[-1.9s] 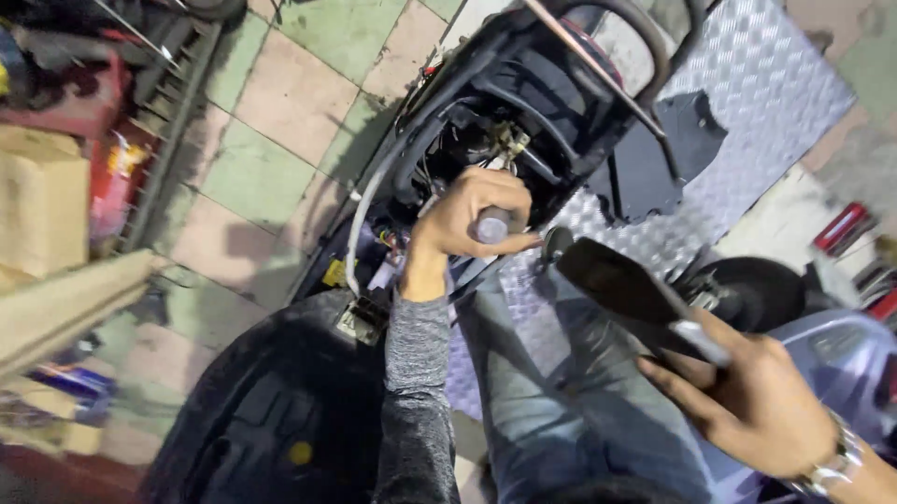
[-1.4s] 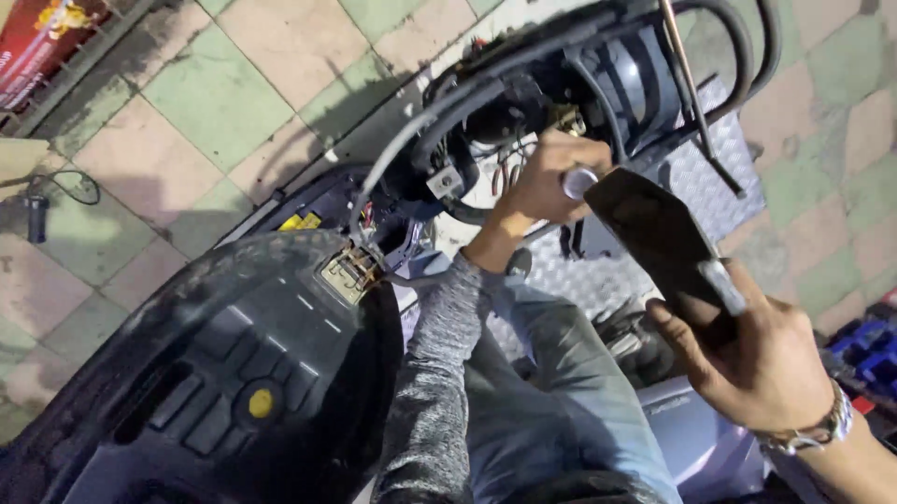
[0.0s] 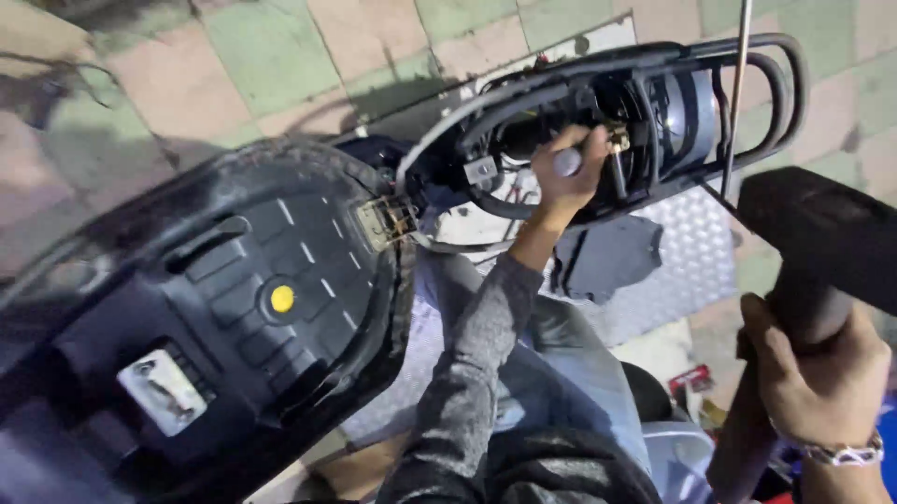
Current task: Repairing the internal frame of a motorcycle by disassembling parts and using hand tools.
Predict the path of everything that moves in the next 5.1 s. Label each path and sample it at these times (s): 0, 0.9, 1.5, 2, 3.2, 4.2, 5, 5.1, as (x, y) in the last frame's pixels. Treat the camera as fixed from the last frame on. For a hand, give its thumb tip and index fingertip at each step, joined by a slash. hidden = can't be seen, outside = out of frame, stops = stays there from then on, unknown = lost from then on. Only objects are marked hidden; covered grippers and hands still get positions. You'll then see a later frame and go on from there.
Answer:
sledge hammer with wooden handle: (806, 301) (672, 366) (681, 361) (661, 378) (649, 390) (713, 322) (895, 348) (735, 259)
metal impact driver: (569, 161) (584, 159) (622, 158) (617, 149) (585, 142) (680, 139) (676, 164) (673, 164)
left hand: (601, 127)/(600, 143) (604, 156)/(562, 164) (622, 158)/(613, 147) (616, 153)/(603, 136) (590, 152)/(552, 168) (730, 148)/(689, 156) (710, 160)/(685, 160) (699, 189)/(679, 156)
right hand: (751, 297)/(792, 328) (683, 350)/(687, 330) (684, 352)/(690, 353) (669, 360)/(671, 368) (653, 365)/(654, 386) (728, 341)/(751, 319) (720, 273)/(754, 224) (717, 273)/(749, 228)

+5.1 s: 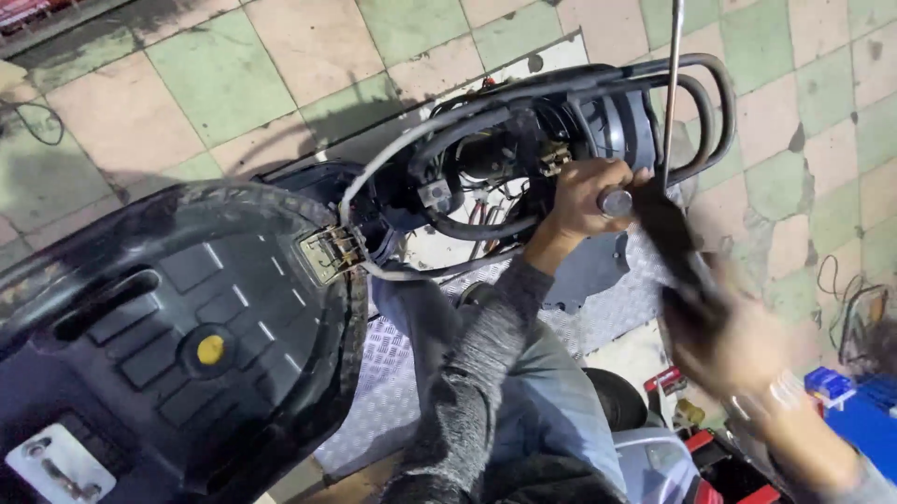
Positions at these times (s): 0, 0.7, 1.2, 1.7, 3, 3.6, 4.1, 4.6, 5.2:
sledge hammer with wooden handle: (690, 280) (640, 370) (591, 357) (539, 260) (532, 236) stops
metal impact driver: (611, 200) (611, 186) (567, 300) (439, 272) (552, 221) (580, 201) (614, 180) (638, 172) (575, 172)
left hand: (634, 227)/(619, 190) (617, 188)/(604, 184) (586, 309)/(576, 307) (451, 268)/(439, 263) (585, 241)/(562, 223) (593, 230)/(589, 195) (659, 203)/(664, 193) (688, 200)/(683, 205) (613, 194)/(612, 181)
right hand: (665, 302)/(693, 256) (614, 399)/(623, 382) (565, 349)/(563, 341) (515, 275)/(532, 257) (541, 211)/(513, 223) (581, 170)/(568, 179) (590, 179)/(579, 170) (603, 178)/(586, 162) (553, 157)/(519, 176)

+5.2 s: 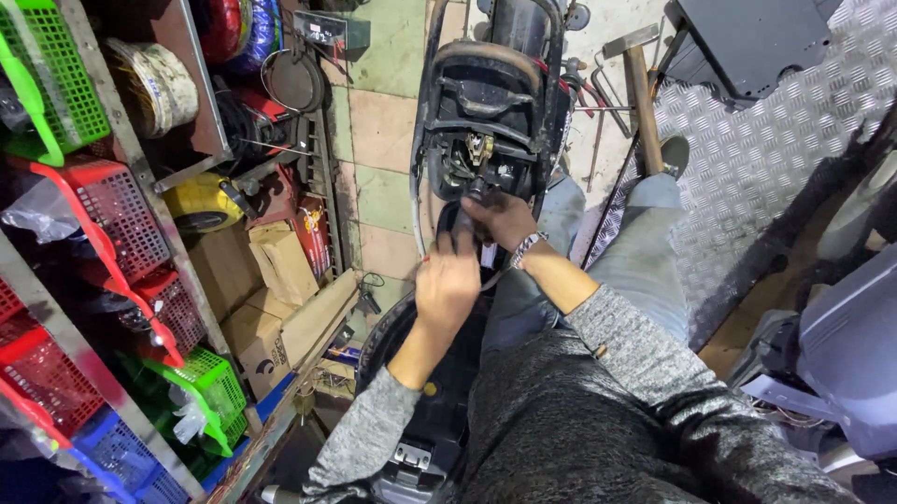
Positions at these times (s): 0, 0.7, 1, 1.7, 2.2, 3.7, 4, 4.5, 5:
metal impact driver: (468, 210) (461, 211) (466, 221) (461, 220) (461, 201) (502, 191) (493, 195) (494, 186) (483, 191)
left hand: (464, 248)/(466, 228) (470, 229)/(450, 245) (459, 203)/(474, 237) (447, 199)/(466, 229) (474, 226)/(469, 202) (498, 172)/(515, 174) (486, 181)/(494, 190) (500, 177)/(514, 173) (467, 181)/(482, 195)
right hand: (457, 205)/(474, 205) (458, 205)/(460, 210) (466, 202)/(466, 209) (459, 202)/(461, 225) (417, 214)/(418, 224) (489, 195)/(498, 212) (504, 221)/(493, 187) (493, 219)/(497, 207) (514, 218)/(505, 189)

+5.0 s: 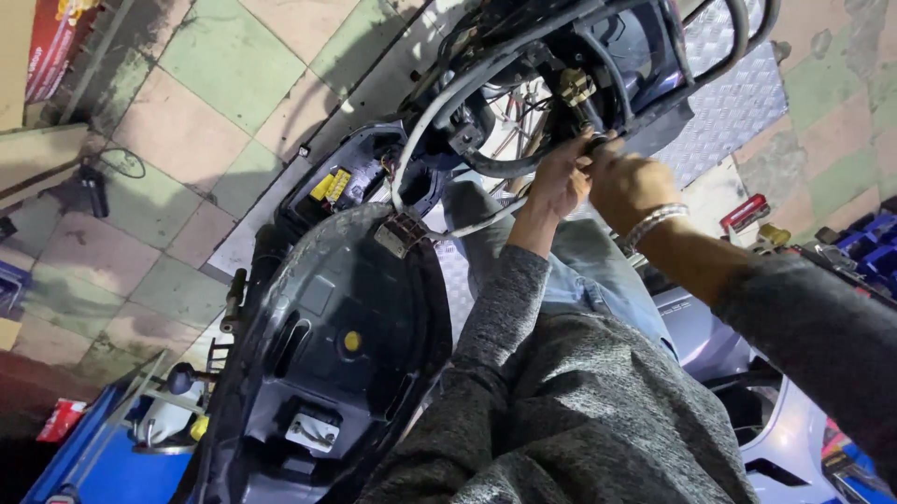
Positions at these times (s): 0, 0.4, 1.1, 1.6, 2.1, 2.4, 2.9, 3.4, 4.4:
metal impact driver: (596, 140) (590, 142) (594, 130) (603, 172) (552, 149) (530, 155) (534, 160) (529, 162) (545, 178)
left hand: (593, 120)/(595, 143) (585, 116)/(588, 140) (562, 157)/(555, 121) (597, 200)/(611, 172) (565, 177)/(542, 165) (545, 180)/(524, 165) (545, 178)/(509, 186) (547, 173)/(524, 177) (538, 195)/(509, 206)
right hand: (610, 183)/(620, 150) (593, 174)/(605, 162) (582, 160)/(577, 159) (584, 155)/(588, 147) (538, 148)/(539, 156) (531, 137)/(513, 141) (553, 101)/(534, 112) stops

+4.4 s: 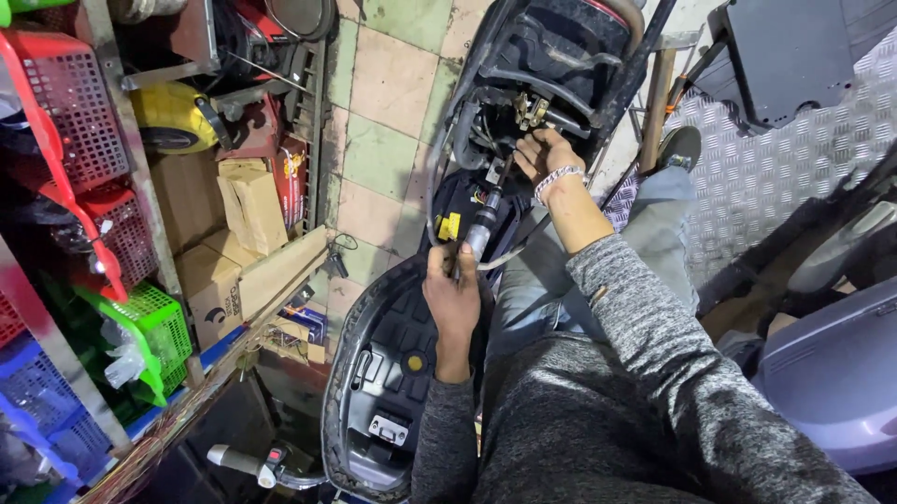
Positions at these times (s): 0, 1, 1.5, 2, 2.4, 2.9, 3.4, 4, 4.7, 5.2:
metal impact driver: (482, 224) (483, 230) (503, 208) (511, 181) (513, 175) (522, 172) (521, 159) (508, 157) (512, 164) (509, 174)
left hand: (463, 247)/(461, 255) (459, 256)/(459, 257) (474, 233)/(478, 237) (505, 202)/(496, 203) (516, 209)/(519, 196) (518, 213)/(519, 197) (523, 187)/(509, 161) (512, 184)/(497, 166) (501, 190)/(496, 166) (494, 162)/(510, 194)
right hand: (536, 130)/(534, 135) (546, 154)/(546, 154) (558, 139)/(557, 148) (533, 124)/(529, 133) (535, 123)/(533, 126) (540, 124)/(533, 130) (531, 147)/(529, 170) (478, 164)/(476, 168) (502, 152)/(505, 168) (514, 145)/(516, 166)

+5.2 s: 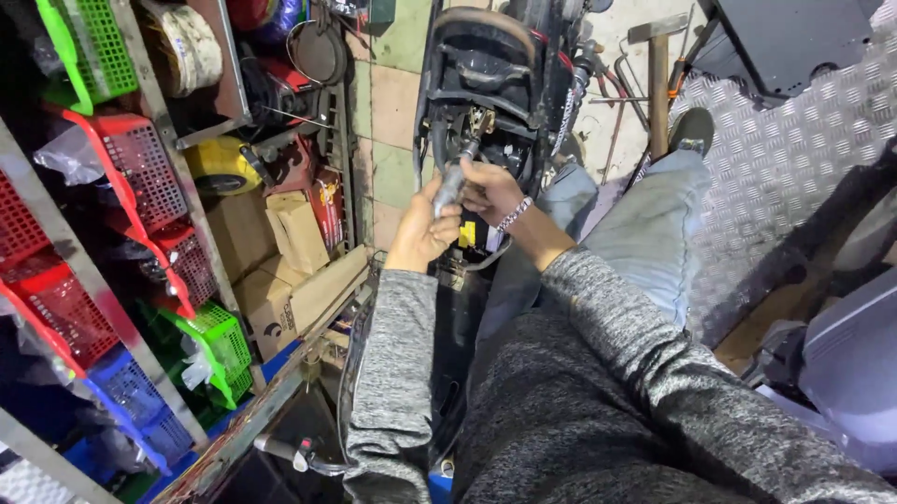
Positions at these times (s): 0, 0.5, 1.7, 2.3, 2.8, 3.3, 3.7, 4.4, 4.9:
metal impact driver: (454, 179) (453, 185) (452, 187) (447, 178) (452, 178) (457, 182) (465, 189) (496, 216) (530, 227)
left hand: (437, 170)/(454, 196) (437, 174)/(456, 200) (447, 218)/(436, 201) (447, 197)/(427, 200) (451, 207)/(429, 199) (452, 217)/(434, 199) (442, 176)/(434, 174) (485, 117)/(488, 115) (482, 126)/(483, 118)
right hand: (456, 153)/(463, 171) (462, 155)/(464, 176) (467, 129)/(472, 161) (459, 150)/(465, 183) (463, 175)/(471, 189) (468, 169)/(460, 181) (465, 160)/(469, 182) (470, 194)/(484, 204) (505, 206)/(515, 221)

